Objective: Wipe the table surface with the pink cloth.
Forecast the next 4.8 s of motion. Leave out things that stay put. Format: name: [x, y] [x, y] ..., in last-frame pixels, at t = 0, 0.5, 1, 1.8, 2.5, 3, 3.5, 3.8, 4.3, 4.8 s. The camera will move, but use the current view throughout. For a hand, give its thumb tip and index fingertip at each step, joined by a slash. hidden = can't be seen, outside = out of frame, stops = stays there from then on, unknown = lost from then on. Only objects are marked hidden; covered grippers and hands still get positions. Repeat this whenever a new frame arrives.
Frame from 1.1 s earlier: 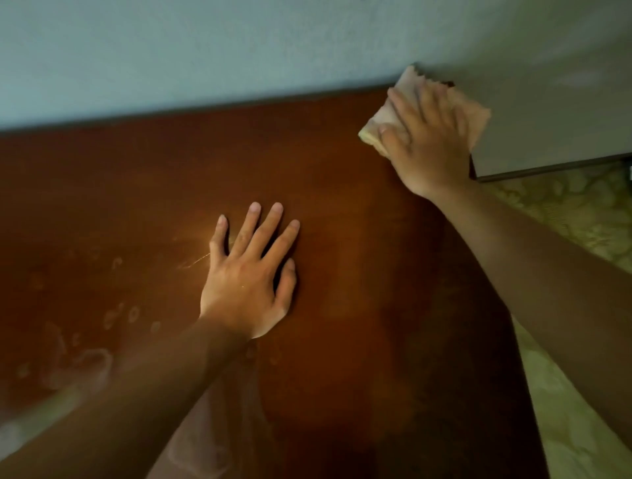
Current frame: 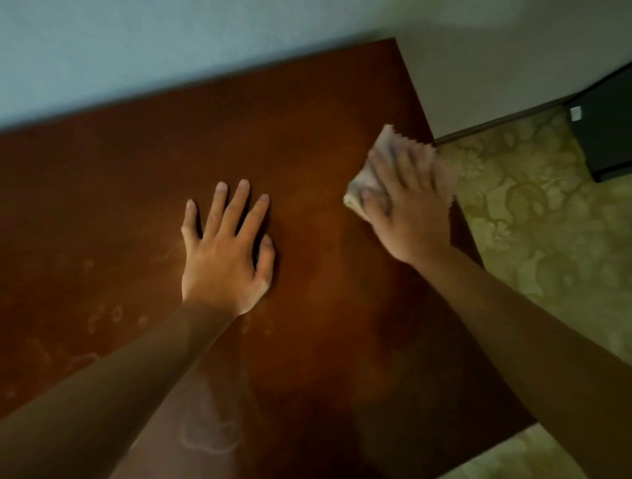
pink cloth: [401, 180] [387, 225] [320, 300] [456, 298] [476, 331] [454, 359] [357, 423] [486, 390] [486, 418] [335, 471]
left hand: [265, 234]/[259, 196] [265, 233]/[259, 194] [266, 233]/[259, 194] [339, 330]/[349, 295] [339, 334]/[346, 294] [339, 334]/[345, 292] [341, 337]/[347, 293] [344, 337]/[349, 292] [337, 398]/[343, 353] [335, 399]/[345, 358]
right hand: [367, 191]/[375, 153] [350, 236]/[358, 200] [283, 317]/[293, 272] [422, 300]/[437, 262] [441, 330]/[457, 293] [419, 359]/[432, 319] [323, 434]/[334, 389] [447, 385]/[462, 347] [458, 419]/[471, 372] outside/[302, 446]

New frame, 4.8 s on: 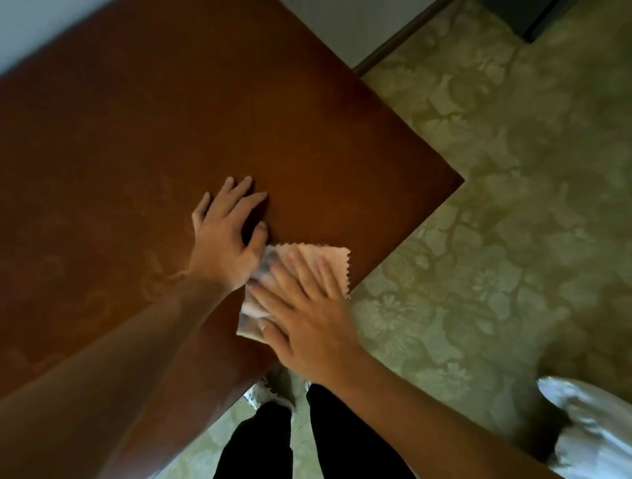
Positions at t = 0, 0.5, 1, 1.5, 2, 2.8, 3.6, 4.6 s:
pink cloth: [293, 291] [174, 351] [181, 250] [168, 226] [80, 267] [71, 207] outside outside
left hand: [260, 221]/[262, 192] [101, 296]/[92, 265] [67, 322]/[63, 289] [45, 325]/[50, 291] outside outside outside outside
right hand: [265, 319]/[256, 279] [143, 384]/[126, 343] [147, 278]/[148, 236] [129, 251]/[133, 209] [41, 304]/[53, 257] [35, 231]/[44, 193] outside outside

